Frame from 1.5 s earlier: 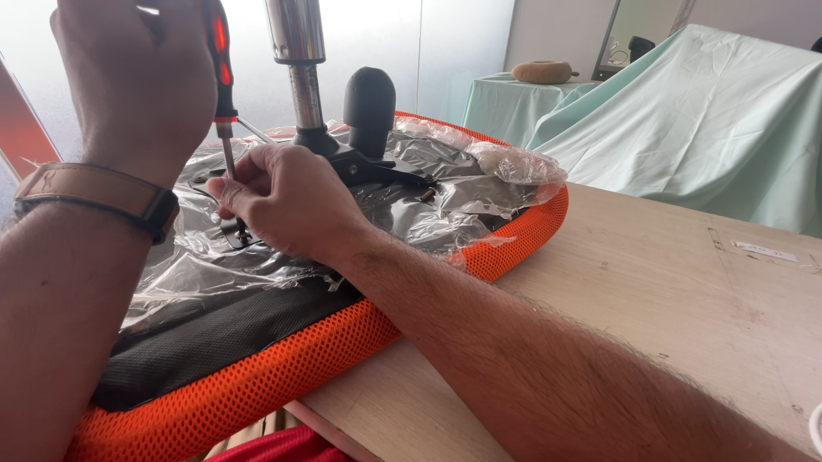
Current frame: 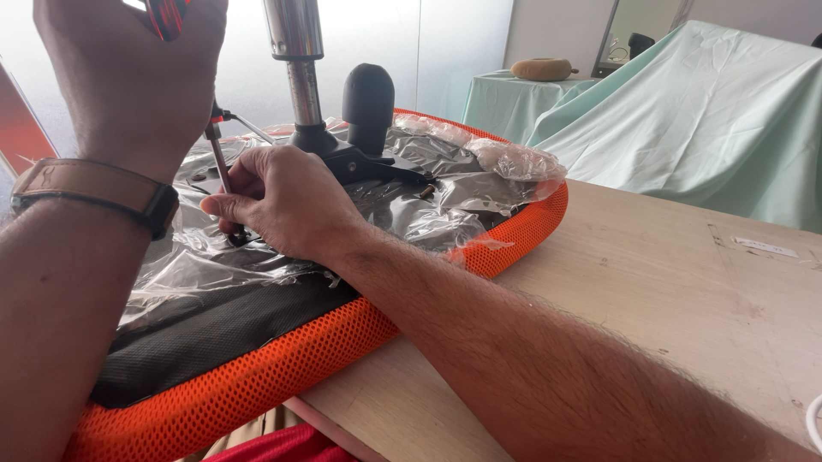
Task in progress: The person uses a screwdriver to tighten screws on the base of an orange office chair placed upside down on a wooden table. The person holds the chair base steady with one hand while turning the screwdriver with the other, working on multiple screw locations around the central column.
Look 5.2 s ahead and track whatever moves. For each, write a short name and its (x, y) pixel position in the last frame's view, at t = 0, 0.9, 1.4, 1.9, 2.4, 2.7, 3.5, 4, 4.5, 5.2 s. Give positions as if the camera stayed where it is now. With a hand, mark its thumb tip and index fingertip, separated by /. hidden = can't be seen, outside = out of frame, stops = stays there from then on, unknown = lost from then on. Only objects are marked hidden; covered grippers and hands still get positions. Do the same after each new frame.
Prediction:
red and black screwdriver: (208, 115) (209, 114) (211, 120) (248, 114) (200, 124) (198, 124) (212, 149) (220, 129) (226, 114) (215, 121)
left hand: (192, 11)/(169, 20) outside/(150, 5) (168, 6)/(159, 30) (234, 28)/(183, 21) (159, 1)/(153, 5) (175, 6)/(145, 2) (200, 2)/(178, 19) (215, 29)/(183, 16) (230, 4)/(202, 1) (191, 29)/(192, 35)
right hand: (213, 208)/(227, 203) (211, 192)/(215, 188) (222, 195)/(211, 188) (204, 205)/(242, 201) (201, 202)/(210, 197) (214, 192)/(205, 193) (207, 196)/(213, 189) (222, 191)/(219, 188) (220, 204)/(231, 195) (231, 215)/(241, 203)

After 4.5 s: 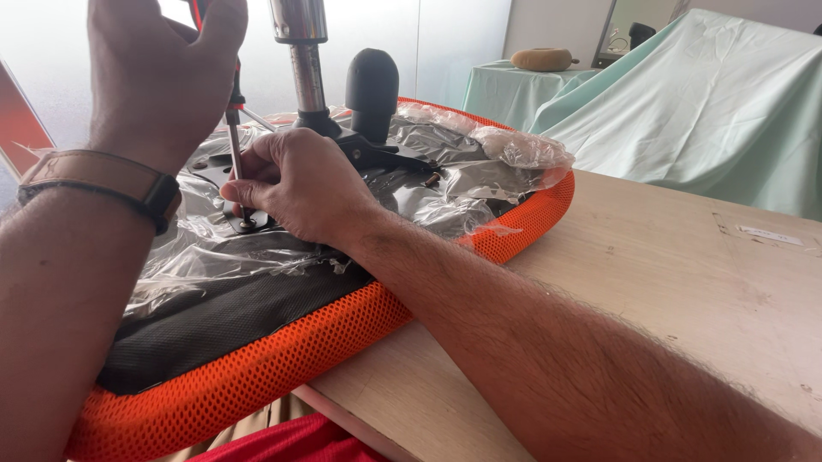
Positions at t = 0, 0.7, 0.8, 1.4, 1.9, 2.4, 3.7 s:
red and black screwdriver: (232, 105) (221, 112) (219, 114) (215, 118) (216, 118) (217, 112) (230, 111)
left hand: outside (196, 18)/(197, 25) (196, 21)/(194, 31) (189, 20)/(181, 42) (182, 15)/(178, 43) (192, 8)/(180, 24) (204, 33)/(227, 47)
right hand: (227, 195)/(237, 187) (238, 207)/(247, 195) (242, 202)/(251, 189) (259, 220)/(255, 213) (250, 219)/(251, 201) (229, 184)/(224, 163) (203, 177)/(228, 181)

